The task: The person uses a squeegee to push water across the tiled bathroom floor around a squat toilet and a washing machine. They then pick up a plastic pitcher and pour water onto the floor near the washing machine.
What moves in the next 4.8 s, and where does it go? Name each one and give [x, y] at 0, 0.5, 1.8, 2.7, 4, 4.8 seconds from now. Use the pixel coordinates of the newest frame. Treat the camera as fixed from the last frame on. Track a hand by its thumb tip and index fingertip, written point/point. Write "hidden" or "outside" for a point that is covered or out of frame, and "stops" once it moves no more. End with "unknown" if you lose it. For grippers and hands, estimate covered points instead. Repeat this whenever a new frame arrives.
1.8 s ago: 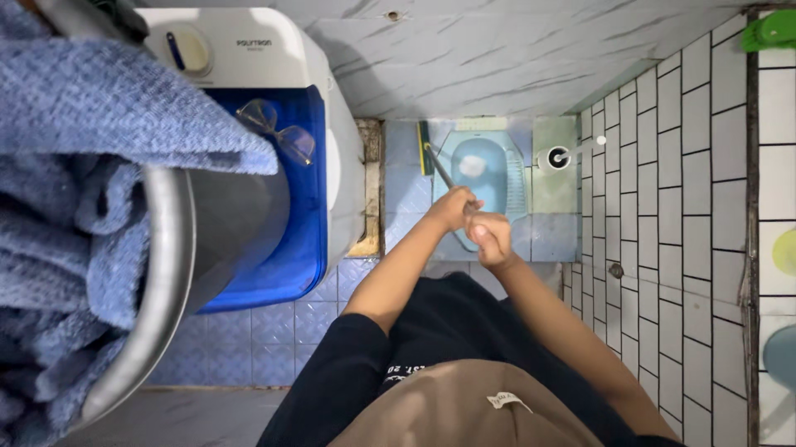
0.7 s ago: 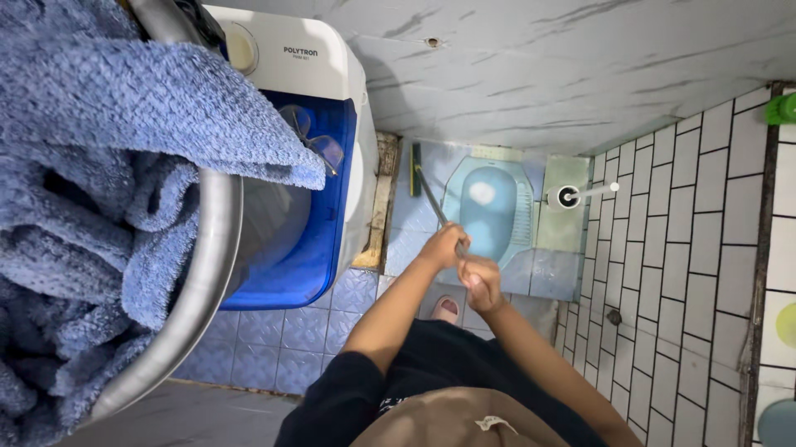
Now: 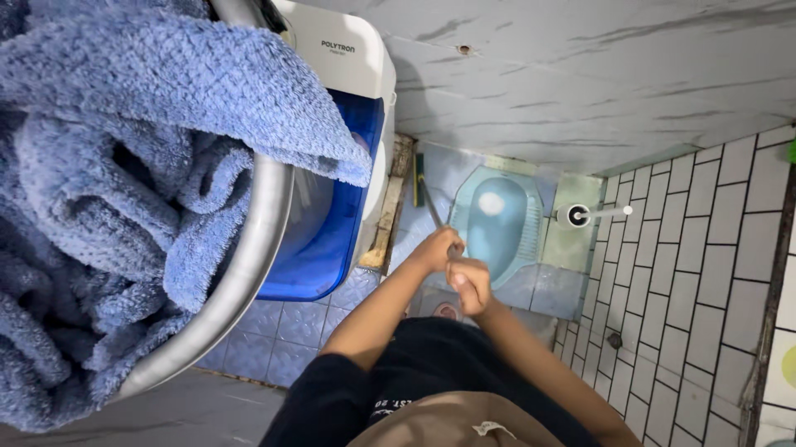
long-handled green and yellow squeegee: [434, 215] [423, 209] [427, 200] [426, 199] [420, 225] [418, 249]
left hand: [460, 253]/[454, 252] [447, 248]/[438, 250] [437, 245]/[438, 240] [429, 230]/[424, 235] [426, 270]/[422, 267] [429, 287]/[428, 279]
right hand: [456, 275]/[458, 285] [419, 274]/[425, 281] [411, 261]/[413, 267] [399, 240]/[402, 247] [392, 297]/[395, 306] [411, 310]/[410, 317]

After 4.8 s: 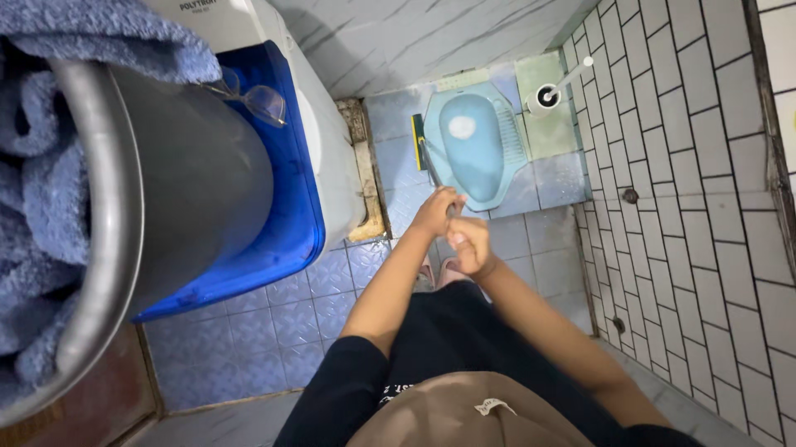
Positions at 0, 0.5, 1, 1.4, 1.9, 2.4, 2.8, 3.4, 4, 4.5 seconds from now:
long-handled green and yellow squeegee: [435, 178] [459, 197] [459, 215] [457, 213] [457, 210] [448, 208] [441, 206] [436, 223] [413, 226] [403, 241]
left hand: [463, 212]/[459, 205] [490, 222]/[481, 224] [488, 237]/[484, 238] [491, 231]/[482, 241] [485, 235]/[478, 241] [484, 227]/[474, 232] [482, 223]/[473, 229] [474, 236]/[469, 243] [457, 239]/[448, 248] [447, 252]/[440, 256]
right hand: [455, 237]/[458, 245] [498, 265]/[498, 269] [505, 284]/[506, 287] [506, 282]/[508, 287] [490, 289]/[491, 288] [490, 274]/[491, 278] [493, 277]/[494, 279] [486, 288]/[488, 292] [450, 295]/[454, 298] [440, 311]/[445, 314]

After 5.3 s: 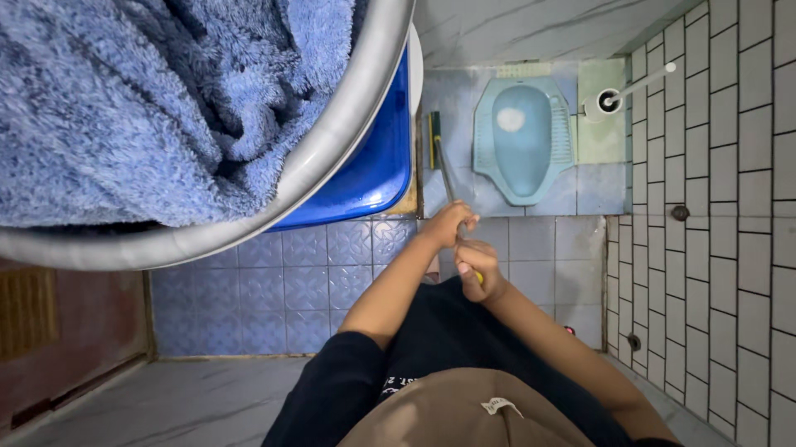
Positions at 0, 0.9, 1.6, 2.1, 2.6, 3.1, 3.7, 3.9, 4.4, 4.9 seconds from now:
long-handled green and yellow squeegee: [449, 190] [455, 192] [461, 188] [471, 198] [480, 196] [485, 192] [488, 206] [488, 201] [499, 210] [504, 235]
left hand: [478, 223]/[469, 228] [482, 228]/[474, 230] [490, 229]/[484, 223] [499, 240]/[496, 235] [503, 232]/[496, 231] [505, 231]/[492, 236] [511, 244]/[502, 245] [503, 241]/[492, 243] [513, 256]/[512, 251] [522, 263]/[517, 264]
right hand: [462, 263]/[465, 268] [474, 257]/[477, 268] [488, 254]/[488, 262] [504, 262]/[503, 274] [491, 257]/[495, 266] [489, 265]/[493, 271] [510, 275]/[512, 282] [500, 281]/[501, 284] [539, 281]/[539, 288] [552, 298]/[550, 306]

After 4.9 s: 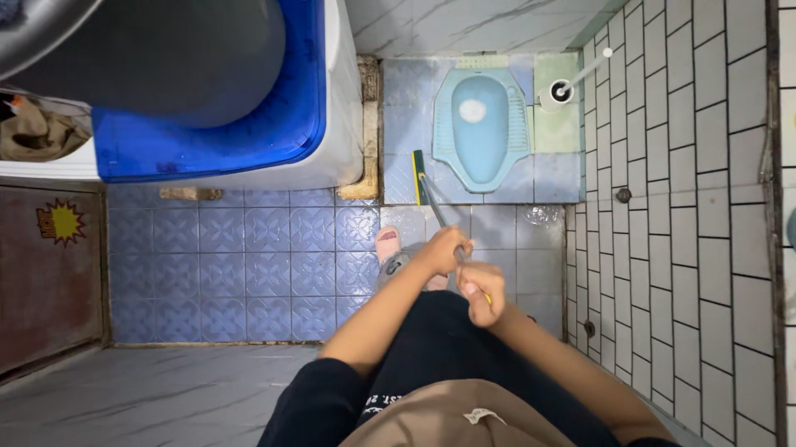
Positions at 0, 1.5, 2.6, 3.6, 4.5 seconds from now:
long-handled green and yellow squeegee: [440, 220] [432, 227] [429, 228] [464, 221] [487, 229]
left hand: [469, 249]/[464, 251] [467, 248]/[459, 256] [458, 255]/[453, 258] [489, 250]/[482, 257] [518, 265]/[504, 271]
right hand: [468, 281]/[470, 290] [471, 290]/[473, 297] [456, 301]/[462, 306] [483, 299]/[488, 302] [514, 311]/[521, 316]

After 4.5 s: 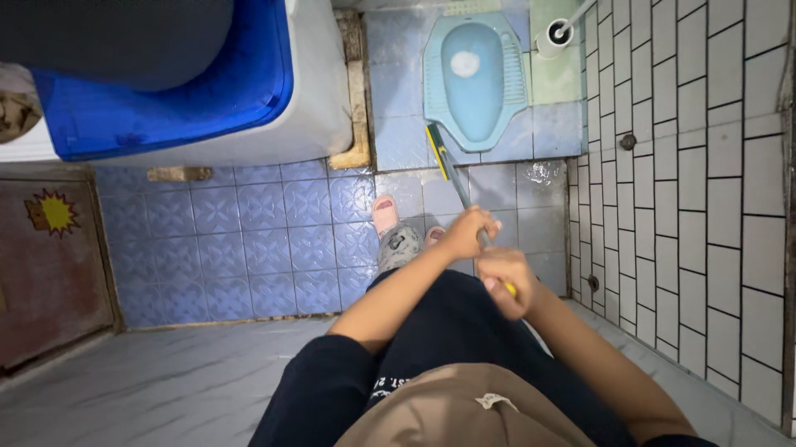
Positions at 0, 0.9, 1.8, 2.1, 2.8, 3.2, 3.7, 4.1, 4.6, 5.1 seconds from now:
long-handled green and yellow squeegee: [463, 196] [502, 227] [474, 201] [474, 202] [452, 211] [456, 202] [483, 199] [505, 203] [540, 197] [515, 169]
left hand: [501, 232]/[486, 239] [535, 259]/[518, 267] [505, 237]/[492, 245] [502, 245]/[490, 252] [473, 245]/[458, 251] [474, 230]/[460, 238] [505, 231]/[488, 234] [527, 249]/[522, 233] [556, 234]/[539, 228] [514, 197]/[499, 194]
right hand: [486, 282]/[495, 286] [524, 330]/[538, 326] [506, 316]/[512, 303] [494, 324]/[506, 311] [457, 318]/[474, 308] [455, 302]/[469, 295] [494, 302]/[506, 296] [589, 292]/[570, 298] [658, 297]/[643, 304] [462, 248]/[484, 255]

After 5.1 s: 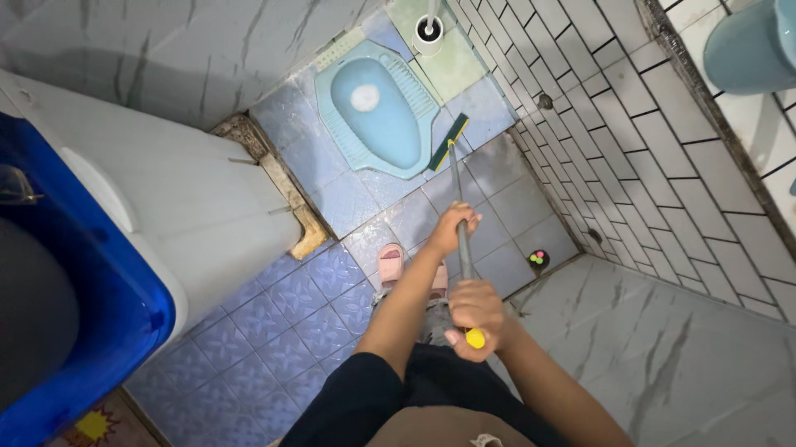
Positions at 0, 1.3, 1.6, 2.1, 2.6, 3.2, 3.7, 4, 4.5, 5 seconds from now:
long-handled green and yellow squeegee: [460, 209] [388, 261] [399, 263] [391, 259] [386, 268] [391, 268] [396, 264] [377, 277] [395, 268] [449, 215]
left hand: [480, 216]/[466, 222] [391, 274]/[388, 284] [400, 282]/[396, 291] [391, 273]/[383, 287] [391, 280]/[387, 297] [399, 286]/[392, 300] [400, 284]/[394, 298] [383, 293]/[379, 306] [397, 289]/[393, 301] [469, 246]/[458, 244]
right hand: [451, 328]/[473, 323] [391, 233]/[385, 235] [407, 241]/[402, 241] [398, 232]/[394, 233] [387, 240]/[385, 244] [400, 240]/[396, 240] [404, 239]/[400, 236] [389, 245]/[385, 244] [401, 234]/[403, 232] [443, 191]/[439, 194]

